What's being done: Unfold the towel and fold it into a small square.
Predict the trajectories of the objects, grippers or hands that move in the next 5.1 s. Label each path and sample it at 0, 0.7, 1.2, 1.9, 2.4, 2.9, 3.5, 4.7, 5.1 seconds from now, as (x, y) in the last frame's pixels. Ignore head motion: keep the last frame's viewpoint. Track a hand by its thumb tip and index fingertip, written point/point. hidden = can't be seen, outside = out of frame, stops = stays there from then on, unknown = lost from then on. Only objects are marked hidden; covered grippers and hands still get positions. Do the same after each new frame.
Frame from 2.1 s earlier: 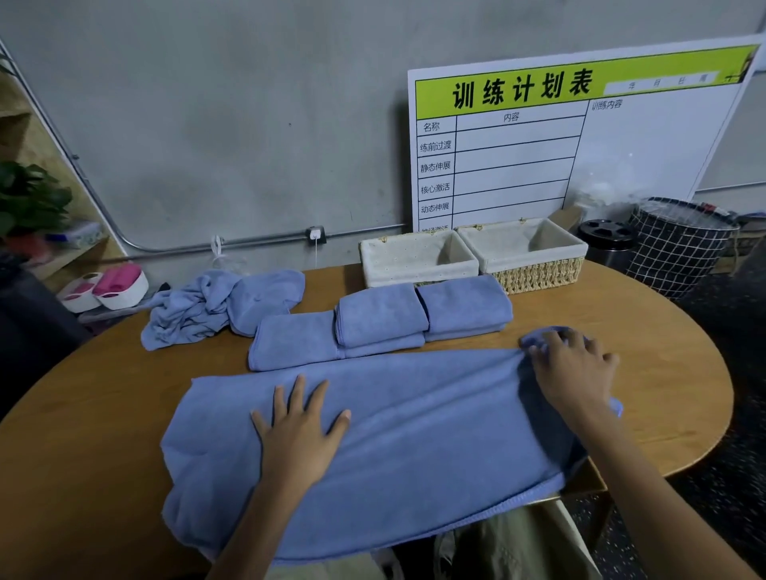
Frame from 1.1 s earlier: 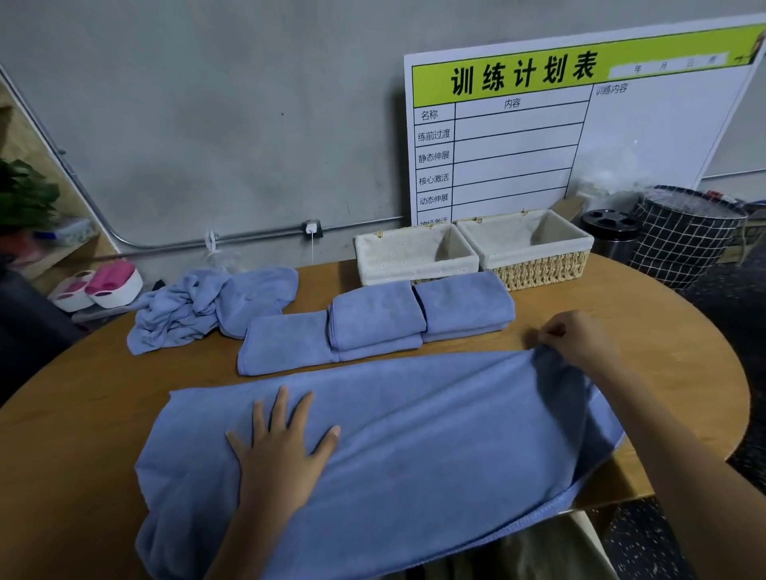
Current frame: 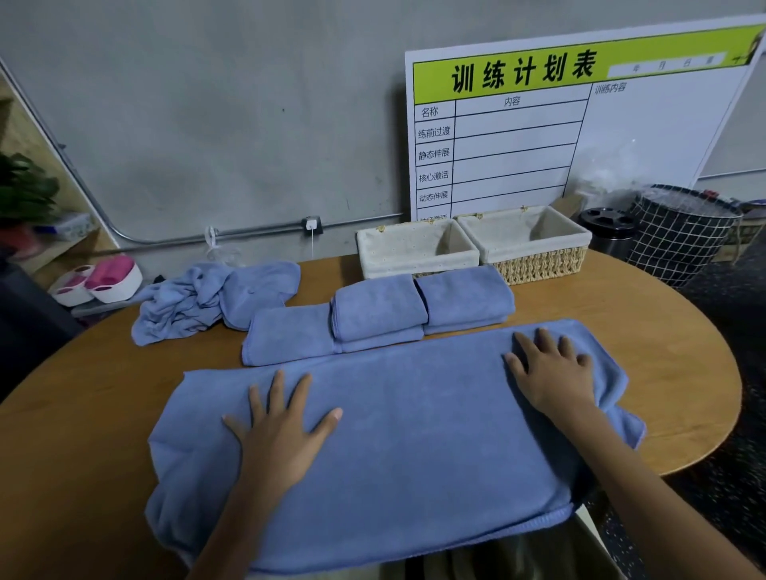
blue towel with printed logo: (395, 445) (403, 442) (408, 437) (407, 438) (402, 440) (376, 451) (363, 452) (376, 443) (376, 438)
left hand: (341, 407)/(308, 373) (279, 407)/(256, 382) (233, 441)/(208, 413) (210, 446)/(212, 430) (221, 468)/(212, 427) (272, 426)/(247, 394) (286, 403)/(259, 375) (290, 397)/(268, 368) (298, 397)/(274, 367)
right hand: (512, 357)/(521, 343) (440, 370)/(438, 366) (320, 427)/(322, 395) (313, 430)/(323, 392) (311, 432)/(319, 391) (353, 415)/(357, 377) (446, 381)/(451, 348) (531, 379)/(525, 336) (587, 395)/(584, 350)

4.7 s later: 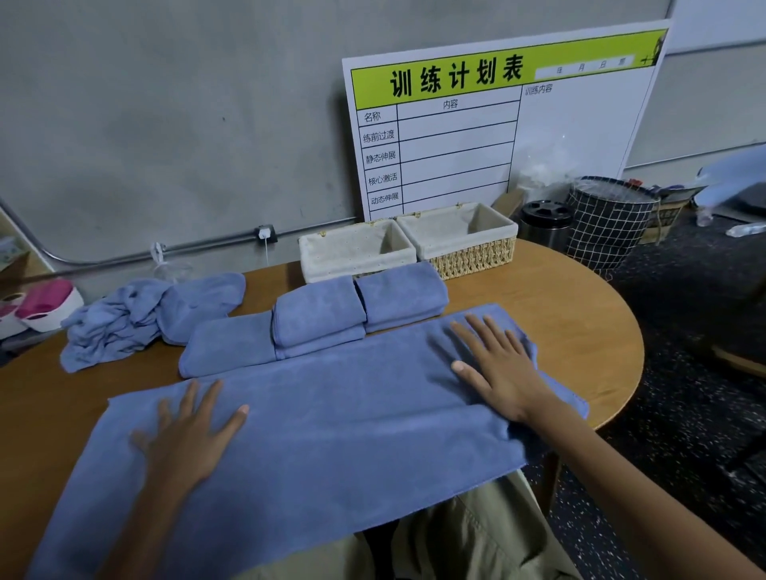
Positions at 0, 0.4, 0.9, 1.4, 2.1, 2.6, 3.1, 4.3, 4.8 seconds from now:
blue towel with printed logo: (321, 442) (320, 437) (320, 437) (329, 440) (326, 443) (337, 442) (345, 440) (334, 418) (334, 415)
left hand: (234, 407)/(212, 381) (240, 407)/(217, 379) (241, 406)/(216, 384) (257, 409)/(228, 379) (304, 417)/(303, 396) (269, 429)/(272, 431) (271, 374)/(267, 360) (233, 344)/(226, 347) (219, 353)/(215, 354)
right hand: (459, 363)/(456, 324) (508, 373)/(509, 333) (458, 371)/(456, 338) (400, 371)/(404, 337) (348, 406)/(346, 387) (404, 383)/(397, 379) (386, 342)/(381, 334) (393, 309)/(406, 306) (406, 313)/(414, 314)

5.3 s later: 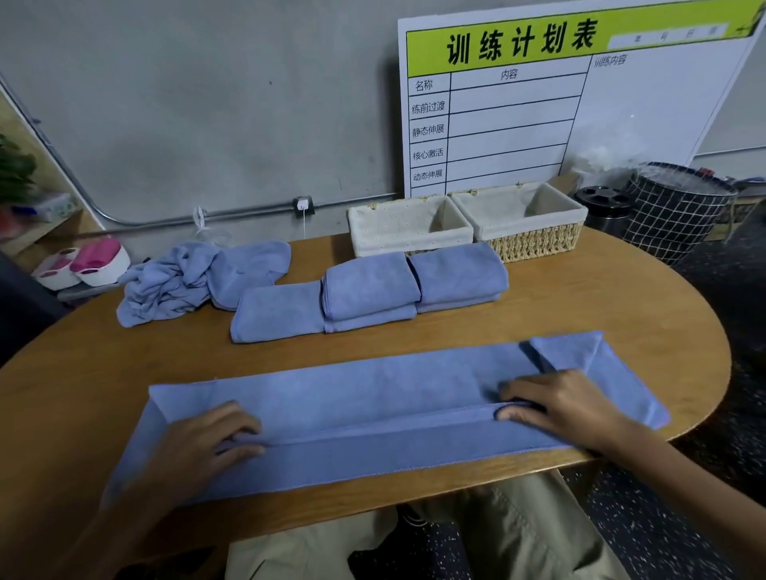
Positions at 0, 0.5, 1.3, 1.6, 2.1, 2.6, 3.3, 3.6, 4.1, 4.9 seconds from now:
blue towel with printed logo: (383, 416) (367, 382) (372, 391) (370, 397) (369, 399) (368, 386) stops
left hand: (264, 444)/(260, 436) (255, 416)/(246, 409) (220, 442)/(197, 449) (205, 443)/(192, 448) (195, 407)/(200, 425) (256, 396)/(251, 357) (340, 421)/(340, 412) (338, 421)/(335, 421) (333, 404)/(328, 417) (364, 388)/(358, 352)
right hand: (499, 407)/(505, 400) (499, 351)/(507, 344) (543, 362)/(568, 364) (547, 360)/(565, 358) (543, 341)/(546, 356) (494, 344)/(484, 318) (433, 410)/(431, 398) (429, 412)/(430, 399) (428, 397)/(431, 394) (404, 372)/(403, 344)

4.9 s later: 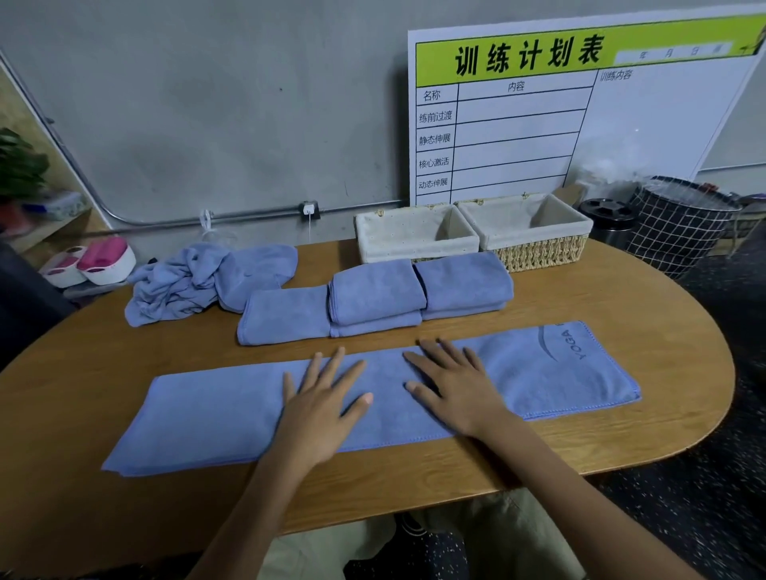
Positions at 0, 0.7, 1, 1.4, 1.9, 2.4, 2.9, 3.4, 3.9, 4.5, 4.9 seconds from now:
left hand: (369, 395)/(363, 359) (244, 396)/(233, 364) (201, 404)/(193, 375) (237, 398)/(234, 375) (189, 410)/(183, 380) (201, 428)/(189, 394) (519, 405)/(519, 403) (626, 397)/(634, 366) (621, 383)/(643, 356) (612, 360)/(614, 372) (579, 350)/(573, 344)
right hand: (409, 380)/(408, 352) (529, 352)/(522, 322) (549, 343)/(543, 318) (501, 349)/(493, 322) (508, 348)/(500, 321) (509, 349)/(503, 323) (587, 336)/(589, 326) (578, 323)/(585, 322) (581, 321)/(580, 316) (576, 315)/(566, 317) (586, 307)/(563, 302)

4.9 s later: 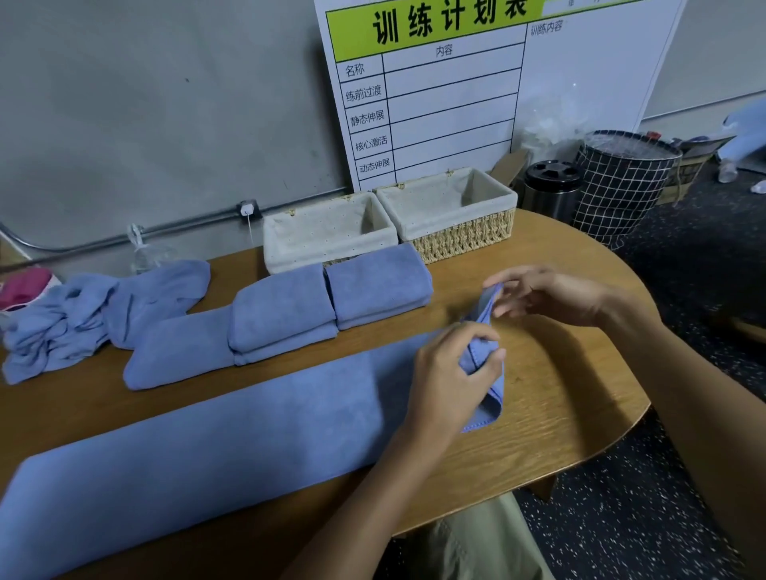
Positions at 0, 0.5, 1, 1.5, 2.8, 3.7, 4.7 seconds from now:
blue towel with printed logo: (293, 433) (223, 458) (169, 468) (127, 478) (256, 444) (235, 460) (232, 458)
left hand: (494, 350)/(487, 344) (287, 381)/(296, 374) (99, 462)/(98, 460) outside (120, 499)/(113, 482) (73, 538)/(64, 544) (393, 463)/(354, 469)
right hand: (509, 294)/(484, 292) (299, 290)/(304, 301) (132, 361)/(133, 367) outside/(6, 411) (210, 390)/(226, 378) (169, 398)/(179, 397) (334, 357)/(345, 364)

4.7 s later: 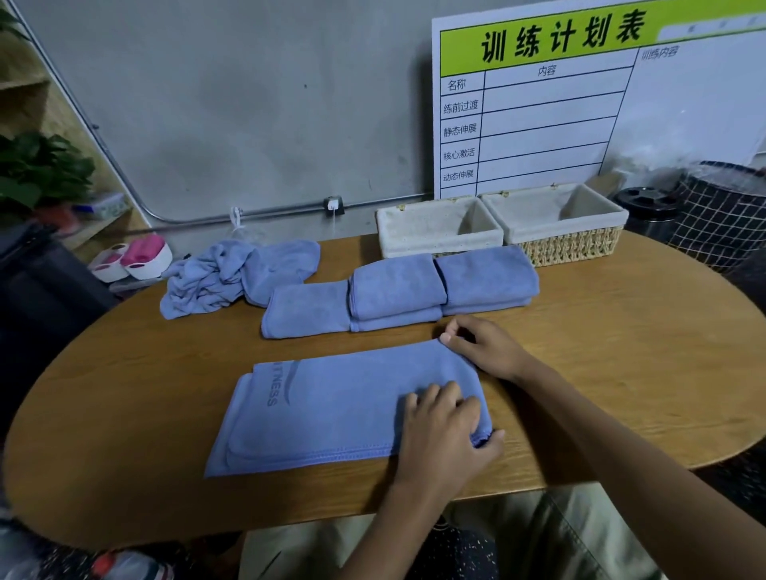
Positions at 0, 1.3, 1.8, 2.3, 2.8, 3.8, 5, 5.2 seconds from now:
blue towel with printed logo: (353, 404) (314, 403) (312, 400) (325, 394) (318, 396) (306, 382) (319, 378) (317, 374)
left hand: (499, 433)/(464, 431) (343, 417)/(316, 450) (395, 441)/(389, 424) (338, 479)/(328, 442) (334, 460)/(334, 444) (277, 375)/(255, 339) (293, 369)/(270, 345) (296, 365)/(268, 330)
right hand: (441, 336)/(450, 344) (357, 334)/(348, 324) (354, 354)/(353, 343) (380, 382)/(376, 365) (372, 414)/(364, 396) (335, 329)/(351, 353) (343, 356)/(360, 346) (339, 351)/(358, 346)

